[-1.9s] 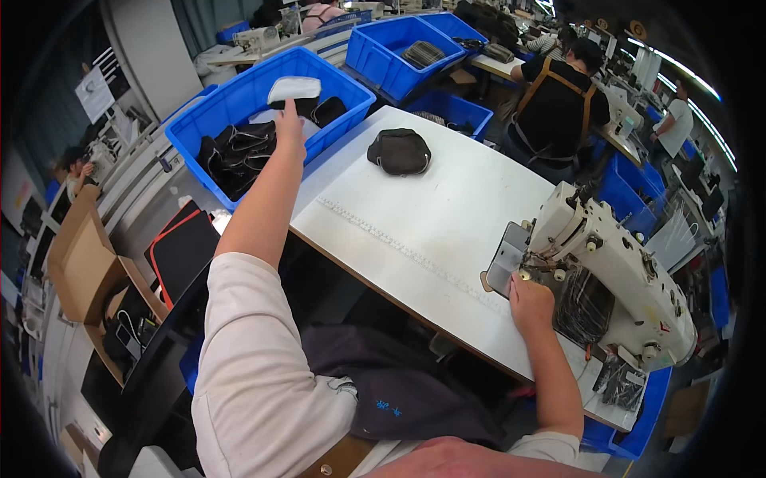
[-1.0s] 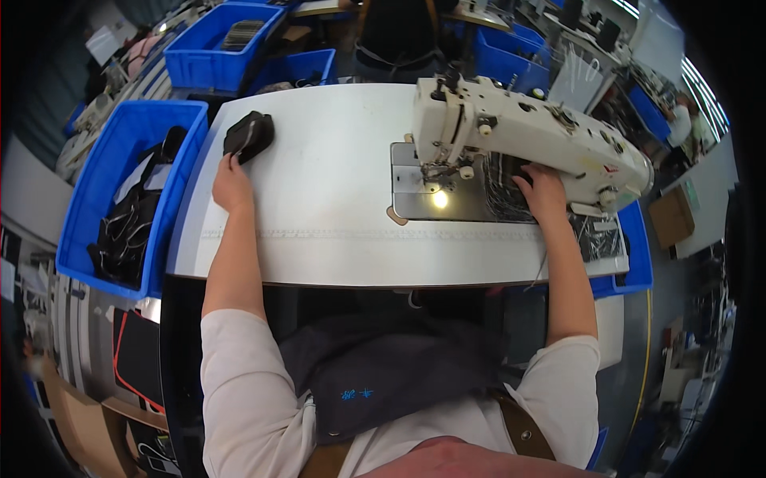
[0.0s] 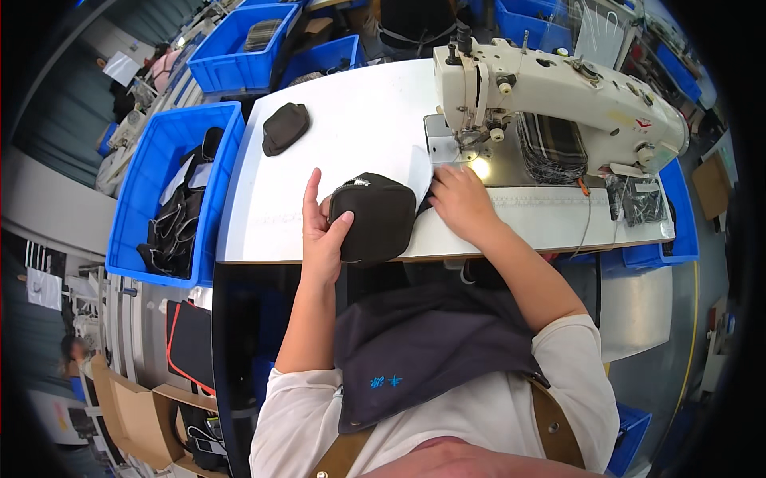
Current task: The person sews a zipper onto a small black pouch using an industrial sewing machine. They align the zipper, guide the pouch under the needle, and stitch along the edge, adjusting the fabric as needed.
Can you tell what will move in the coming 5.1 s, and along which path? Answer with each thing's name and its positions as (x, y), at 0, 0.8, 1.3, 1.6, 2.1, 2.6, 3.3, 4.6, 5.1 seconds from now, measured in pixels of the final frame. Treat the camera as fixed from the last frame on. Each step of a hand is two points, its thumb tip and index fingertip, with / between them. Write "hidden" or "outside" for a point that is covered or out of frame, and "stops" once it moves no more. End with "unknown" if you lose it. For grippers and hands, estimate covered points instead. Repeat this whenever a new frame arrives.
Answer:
black zippered pouch: (372, 219) (408, 265) (426, 289) (419, 284) (447, 274) (405, 252) (407, 250) (428, 210) (423, 208)
left hand: (352, 216)/(315, 173) (384, 242)/(388, 213) (409, 267)/(416, 279) (409, 261)/(404, 267) (406, 278)/(408, 284) (354, 202)/(388, 215) (410, 220)/(411, 220) (437, 173)/(440, 172) (437, 172)/(439, 174)
right hand: (432, 200)/(431, 182) (413, 222)/(410, 238) (430, 262)/(436, 266) (427, 261)/(430, 275) (463, 219)/(460, 238) (435, 268)/(450, 283) (450, 207)/(451, 191) (472, 214)/(463, 204) (471, 217)/(463, 206)

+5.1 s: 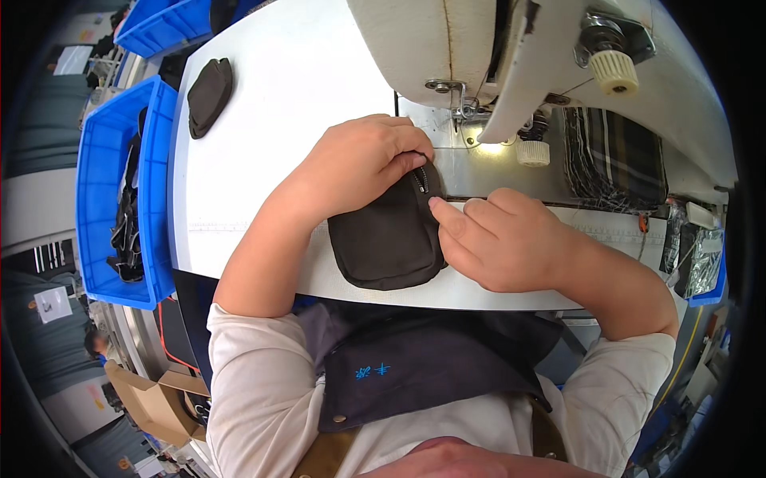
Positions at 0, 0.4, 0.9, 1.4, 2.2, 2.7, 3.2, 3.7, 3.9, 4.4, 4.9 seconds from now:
black zippered pouch: (385, 227) (381, 222) (386, 220) (385, 221) (387, 221) (388, 222) (396, 170) (400, 154) (402, 149) (399, 134) (401, 130)
left hand: (417, 157)/(421, 157) (413, 156)/(414, 152) (412, 151)/(408, 139) (415, 153)/(410, 140) (416, 154)/(410, 140) (414, 151)/(407, 135) (429, 108)/(430, 89) (430, 79)/(443, 63) (414, 107)/(418, 75) (417, 201)/(451, 154) (431, 180)/(453, 153)
right hand: (465, 241)/(452, 226) (456, 242)/(447, 223) (458, 245)/(454, 231) (458, 248)/(450, 230) (461, 252)/(455, 233) (459, 250)/(460, 235) (471, 199)/(462, 178) (482, 181)/(463, 153) (484, 174)/(471, 155) (483, 197)/(476, 184) (485, 196)/(479, 182)

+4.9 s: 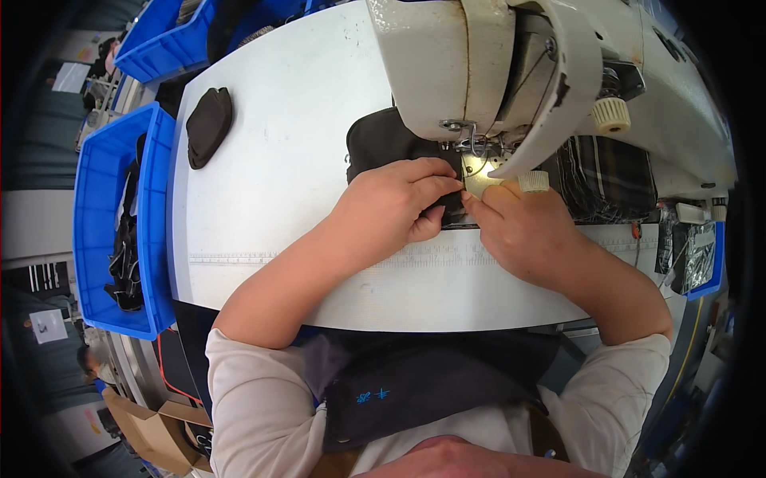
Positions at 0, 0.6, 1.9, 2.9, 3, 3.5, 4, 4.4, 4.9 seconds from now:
black zippered pouch: (402, 161) (403, 160) (402, 143) (401, 141) (402, 140) (402, 145) stops
left hand: (432, 209)/(452, 182) (440, 202)/(451, 184) (430, 183)/(445, 153) (428, 173)/(449, 141) (430, 174)/(450, 142) (434, 175)/(444, 154) (423, 191)/(445, 174) (430, 190)/(449, 175) (430, 185)/(448, 168)
right hand: (484, 220)/(478, 208) (481, 232)/(467, 216) (468, 181)/(472, 178) (469, 172)/(472, 172) (465, 173)/(471, 170) (465, 173)/(473, 174) (467, 230)/(456, 212) (461, 231)/(444, 205) (471, 227)/(454, 204)

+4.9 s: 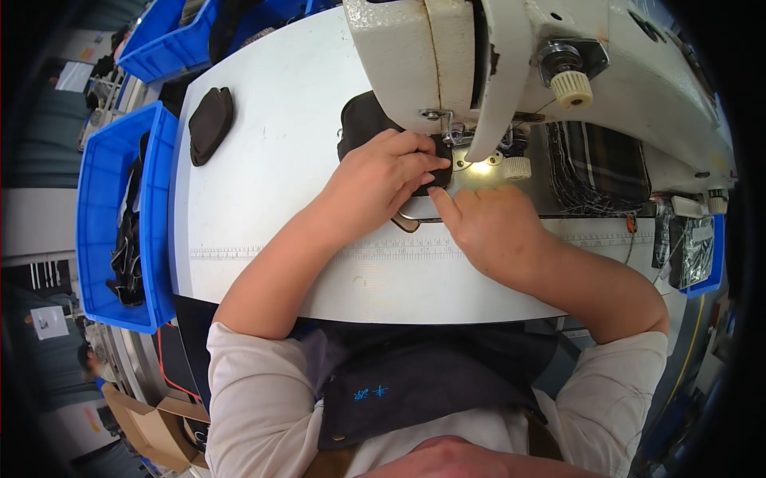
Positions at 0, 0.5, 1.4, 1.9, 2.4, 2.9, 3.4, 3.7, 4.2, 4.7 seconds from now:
black zippered pouch: (391, 145) (390, 137) (382, 129) (382, 127) (375, 129) (381, 152) (379, 150) stops
left hand: (423, 180)/(440, 164) (420, 167)/(431, 155) (422, 157)/(429, 145) (421, 152)/(425, 143) (425, 149)/(424, 141) (421, 200)/(420, 160) (408, 188)/(419, 166) (411, 187)/(434, 160) (413, 189)/(431, 164) (427, 172)/(436, 153)
right hand: (463, 222)/(447, 199) (466, 213)/(443, 180) (464, 200)/(444, 168) (465, 199)/(439, 168) (462, 190)/(443, 169) (470, 197)/(449, 168) (472, 203)/(445, 172) (469, 204)/(444, 172) (466, 204)/(449, 177) (464, 198)/(455, 179)

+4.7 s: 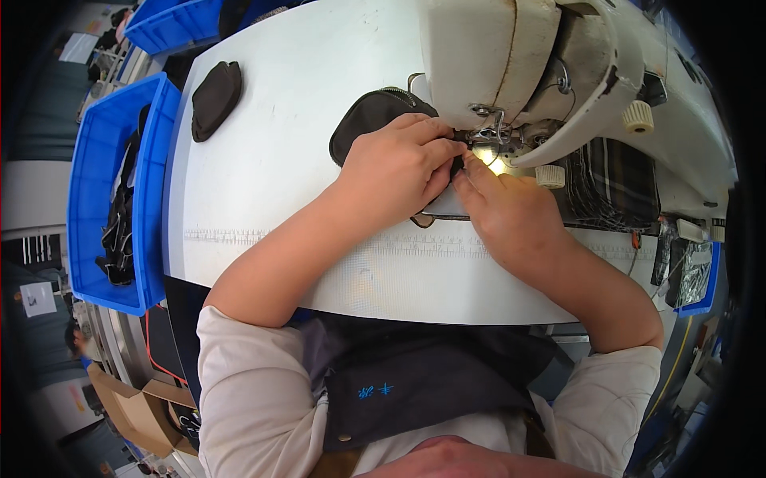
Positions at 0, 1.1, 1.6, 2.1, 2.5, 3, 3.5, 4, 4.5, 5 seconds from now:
black zippered pouch: (390, 139) (398, 159) (405, 165) (403, 151) (402, 151) (402, 149) (404, 141) stops
left hand: (444, 167)/(455, 149) (421, 223)/(455, 163) (431, 207)/(468, 166) (434, 200)/(460, 160) (432, 198)/(460, 168) (439, 188)/(458, 160) (447, 182)/(460, 149) (451, 174)/(442, 150) (456, 162)/(465, 144) (452, 162)/(467, 149)
right hand: (478, 197)/(470, 177) (478, 226)/(465, 199) (479, 231)/(470, 211) (481, 214)/(472, 190) (473, 226)/(472, 212) (476, 224)/(468, 205) (475, 211)/(468, 191) (483, 176)/(483, 174) stops

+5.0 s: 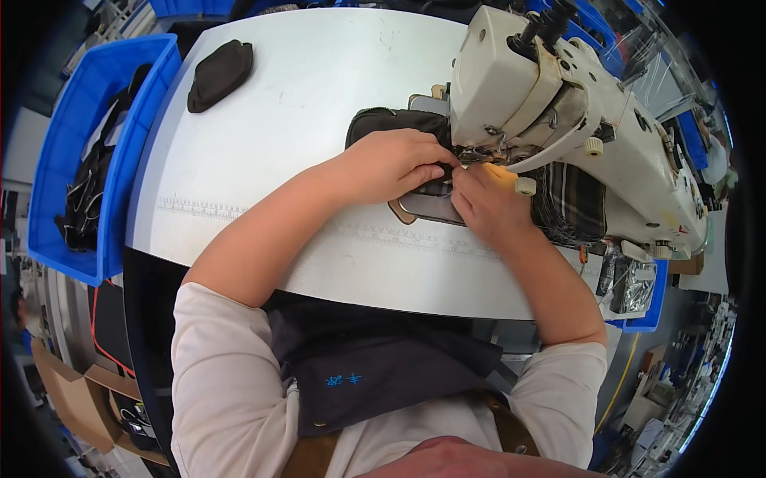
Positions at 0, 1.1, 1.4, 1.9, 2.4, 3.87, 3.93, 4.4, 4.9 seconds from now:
left hand: (436, 174)/(449, 165) (419, 181)/(437, 175) (420, 177)/(438, 169) (413, 169)/(436, 162) (417, 163)/(435, 160) (419, 169)/(434, 164) (422, 167)/(435, 163) (429, 164)/(432, 157) (418, 176)/(425, 165)
right hand: (455, 190)/(462, 185) (442, 221)/(434, 202) (446, 218)/(441, 196) (450, 216)/(441, 186) (450, 215)/(438, 180) (453, 220)/(443, 186) (453, 218)/(442, 184) (454, 209)/(443, 179) (452, 210)/(441, 179)

